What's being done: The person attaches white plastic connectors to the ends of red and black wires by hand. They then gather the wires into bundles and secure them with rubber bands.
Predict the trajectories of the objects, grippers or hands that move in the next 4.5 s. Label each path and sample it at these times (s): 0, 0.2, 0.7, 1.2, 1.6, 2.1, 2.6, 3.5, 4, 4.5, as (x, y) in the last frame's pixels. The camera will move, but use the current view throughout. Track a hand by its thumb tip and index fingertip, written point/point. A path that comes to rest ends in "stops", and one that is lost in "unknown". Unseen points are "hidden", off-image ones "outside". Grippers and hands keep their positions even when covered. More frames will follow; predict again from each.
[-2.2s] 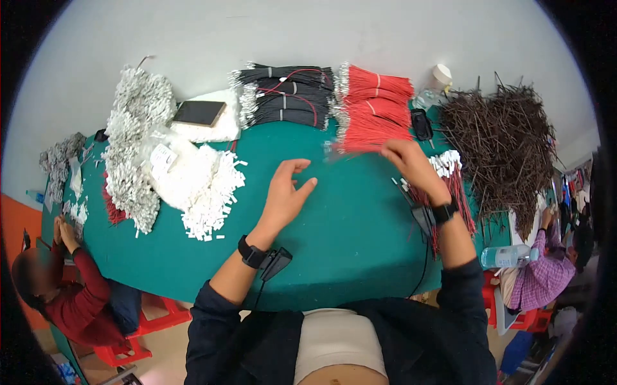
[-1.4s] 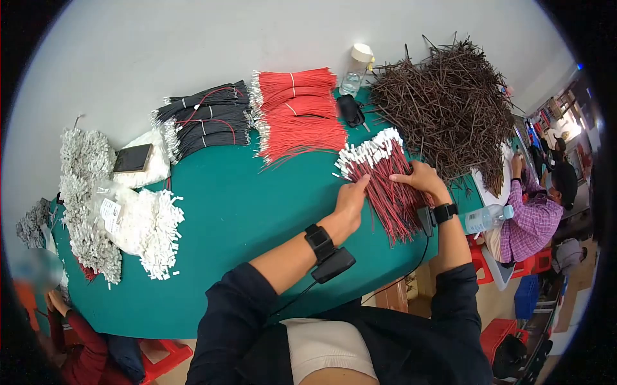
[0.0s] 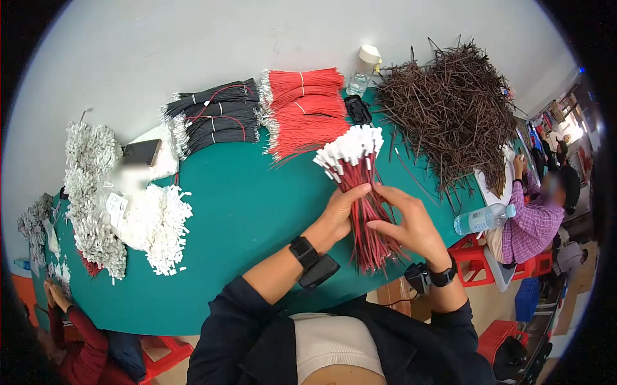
bundle of red and black wires with white connectors: (362, 195) (343, 198) (262, 229) (226, 252) (228, 253) (219, 252) (220, 258) (239, 250) (245, 242) (247, 240)
single red and black wire with white connector: (413, 174) (413, 174) (398, 173) (328, 200) hidden hidden hidden hidden hidden hidden
single red and black wire with white connector: hidden (384, 191) (384, 191) (364, 188) hidden hidden hidden hidden hidden hidden
left hand: (367, 185)/(372, 179) (343, 183)/(357, 175) (262, 217)/(290, 194) (251, 237)/(274, 212) (247, 236)/(274, 216) (234, 234)/(262, 212) (237, 237)/(264, 216) (247, 246)/(272, 218) (239, 240)/(268, 213) (235, 235)/(265, 212)
right hand: (372, 222)/(378, 188) (404, 180)/(408, 171) (406, 177)/(409, 175) (377, 199)/(381, 197) (282, 232)/(283, 231) (259, 218)/(248, 195) (184, 179)/(188, 187) (238, 129)/(230, 145) (380, 133)/(382, 133) (376, 108)/(375, 110)

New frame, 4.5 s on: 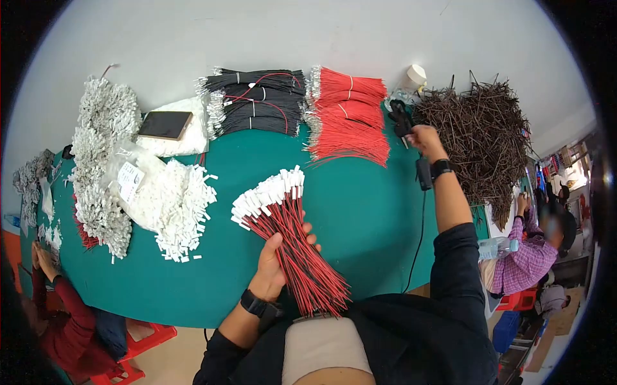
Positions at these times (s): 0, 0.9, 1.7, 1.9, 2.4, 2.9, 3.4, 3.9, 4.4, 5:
bundle of red and black wires with white connectors: (291, 241) (300, 238) (317, 236) (310, 240) stops
black car key with fob: (400, 118) (405, 145) stops
left hand: (276, 234)/(303, 213) (299, 231)/(310, 220) (309, 236)/(302, 224) (300, 235)/(290, 231) (311, 242)/(283, 234) (299, 239)/(275, 242) (295, 244)/(275, 247) (292, 248)/(273, 245) (277, 240)/(261, 241) (229, 82)/(229, 66)
right hand: (412, 126)/(410, 128) (395, 178)/(395, 173) (320, 251)/(326, 228) (312, 250)/(327, 228) (312, 260)/(326, 233) (331, 231)/(347, 226) (368, 108)/(369, 98) (359, 89)/(350, 76) (286, 82)/(276, 71) (286, 66)/(287, 64)

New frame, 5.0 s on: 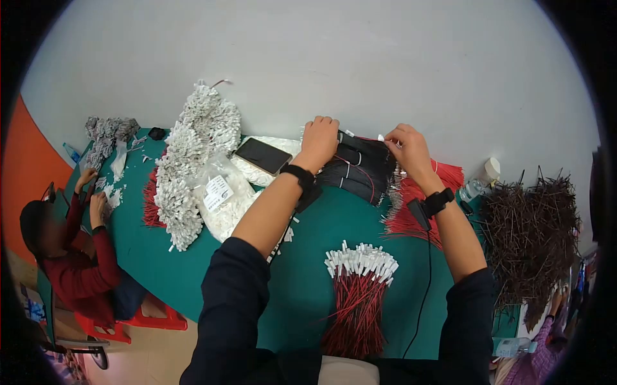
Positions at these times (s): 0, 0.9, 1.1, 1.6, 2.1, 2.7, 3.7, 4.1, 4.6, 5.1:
bundle of black wires: (347, 141) (349, 136) (365, 169) (362, 182) (365, 238) (344, 244) (341, 195) (334, 196) (330, 217) (347, 232)
white rubber band: (340, 137) (330, 147) (356, 175) (354, 192) (376, 233) (322, 253) (279, 233) (296, 212) (283, 239) (336, 236)
left hand: (333, 140)/(336, 125) (336, 152)/(335, 154) (360, 191)/(361, 180) (358, 204)/(358, 188) (363, 233)/(367, 231) (305, 256)/(305, 258) (270, 227)/(273, 232) (284, 206)/(289, 209) (279, 221)/(284, 222) (329, 234)/(333, 234)
right hand: (386, 143)/(388, 141) (388, 154)/(391, 147) (361, 184)/(365, 172) (365, 203)/(366, 199) (383, 236)/(382, 225) (353, 252)/(355, 241) (340, 215)/(346, 213) (336, 225)/(336, 206) (342, 228)/(345, 211) (338, 237)/(339, 232)

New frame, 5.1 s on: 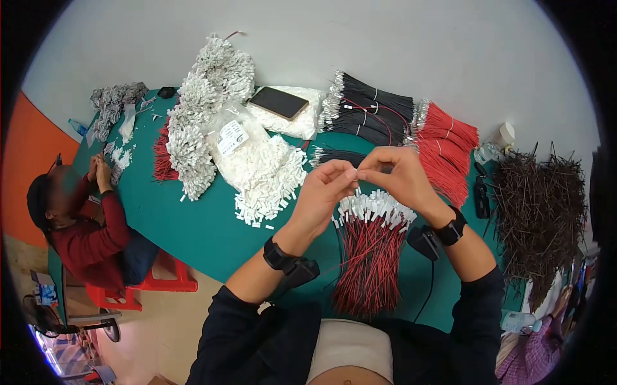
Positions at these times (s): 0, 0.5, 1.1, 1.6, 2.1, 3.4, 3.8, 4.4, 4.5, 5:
white rubber band: (357, 173) (382, 174) (446, 209) (419, 216) (408, 194) (387, 203) (390, 205) (427, 262) (422, 259) (410, 249)
left hand: (350, 170)/(354, 171) (351, 171)/(358, 173) (373, 221)/(378, 220) (402, 232)/(403, 224) (362, 191)/(359, 208) (350, 182)/(378, 166) (362, 190)/(386, 172) (331, 253)/(330, 244) (339, 256)/(336, 247) (374, 261)/(384, 250)
right hand: (360, 174)/(360, 169) (410, 169)/(400, 170) (449, 214)/(435, 181) (429, 213)/(403, 186) (438, 197)/(420, 175) (412, 214)/(386, 215) (404, 222)/(387, 216) (421, 260)/(418, 253) (413, 259)/(411, 252) (378, 252)/(389, 242)

